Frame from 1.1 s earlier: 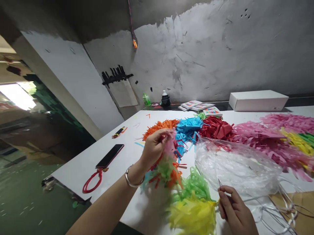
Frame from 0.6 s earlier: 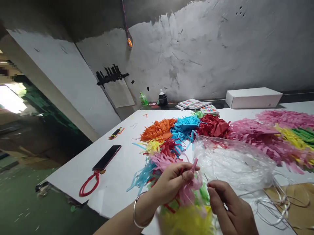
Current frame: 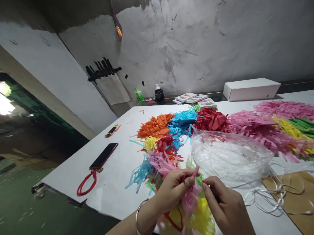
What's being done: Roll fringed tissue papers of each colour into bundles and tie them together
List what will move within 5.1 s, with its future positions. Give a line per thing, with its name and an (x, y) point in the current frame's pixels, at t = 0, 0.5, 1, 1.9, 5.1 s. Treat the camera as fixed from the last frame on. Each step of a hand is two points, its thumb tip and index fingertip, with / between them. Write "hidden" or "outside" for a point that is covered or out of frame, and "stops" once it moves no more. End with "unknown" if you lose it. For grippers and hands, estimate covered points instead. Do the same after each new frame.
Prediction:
pink fringed tissue bundle: (191, 195) (195, 201) (202, 201) (240, 182) (240, 182)
red fringed tissue bundle: hidden hidden hidden (183, 205) (222, 164)
blue fringed tissue bundle: (177, 142) (177, 142) (177, 142) (177, 142) (183, 144)
needle with white string: (201, 181) (209, 183) (216, 185) (198, 184) hidden
left hand: (196, 179)/(199, 184) (199, 193)/(206, 193) (197, 194)/(200, 166) (194, 180)/(192, 181) (183, 141)/(184, 143)
right hand: (204, 187)/(202, 191) (202, 185)/(198, 176) (217, 182)/(213, 180) (199, 189)/(199, 198) unknown

